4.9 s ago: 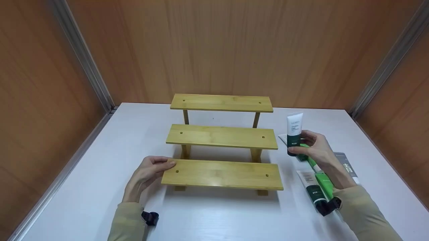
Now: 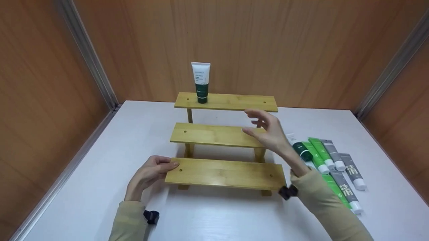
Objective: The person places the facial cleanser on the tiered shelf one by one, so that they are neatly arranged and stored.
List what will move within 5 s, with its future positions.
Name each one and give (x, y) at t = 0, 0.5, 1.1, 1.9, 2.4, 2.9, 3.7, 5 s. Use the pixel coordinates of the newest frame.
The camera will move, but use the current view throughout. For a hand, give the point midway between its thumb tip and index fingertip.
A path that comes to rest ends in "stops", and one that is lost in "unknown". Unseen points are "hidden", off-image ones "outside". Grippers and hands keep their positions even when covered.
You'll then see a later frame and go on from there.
white and dark green cleanser tube: hidden (318, 191) (318, 191) (318, 191) (316, 191) (316, 191) (315, 192) (310, 178)
right hand: (241, 120) (298, 164) (312, 185) (313, 188) (311, 189) (310, 190) (309, 190) (307, 176)

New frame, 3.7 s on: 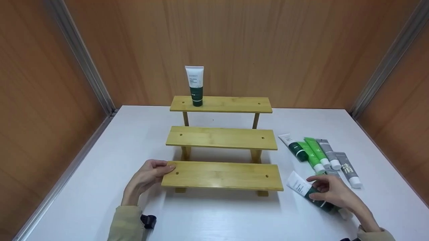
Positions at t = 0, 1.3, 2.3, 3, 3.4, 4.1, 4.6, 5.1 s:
white and dark green cleanser tube: (310, 191) (306, 177) (293, 156) (284, 132) (274, 120) (256, 105) (245, 98) (239, 91)
right hand: (305, 190) (303, 176) (290, 152) (281, 129) (270, 118) (254, 104) (242, 97) (236, 91)

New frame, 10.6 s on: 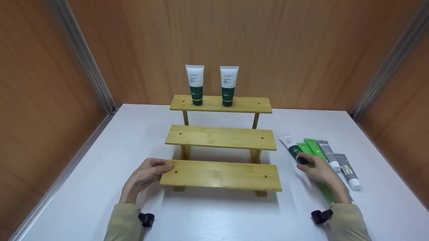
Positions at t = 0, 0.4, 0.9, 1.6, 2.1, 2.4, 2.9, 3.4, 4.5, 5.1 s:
white and dark green cleanser tube: (294, 149) (293, 151) (293, 154) (293, 159) (293, 166) (292, 167) (293, 166) (293, 165) (298, 147) (296, 129)
right hand: (294, 160) (297, 159) (296, 160) (295, 161) (295, 163) (294, 165) (293, 166) (295, 166) (295, 149) (290, 131)

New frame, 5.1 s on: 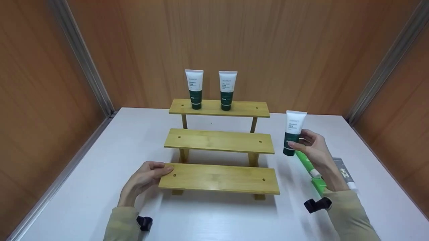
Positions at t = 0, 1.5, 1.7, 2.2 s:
white and dark green cleanser tube: (293, 133) (267, 102) (265, 99) (258, 95)
right hand: (288, 135) (263, 105) (261, 102) (255, 99)

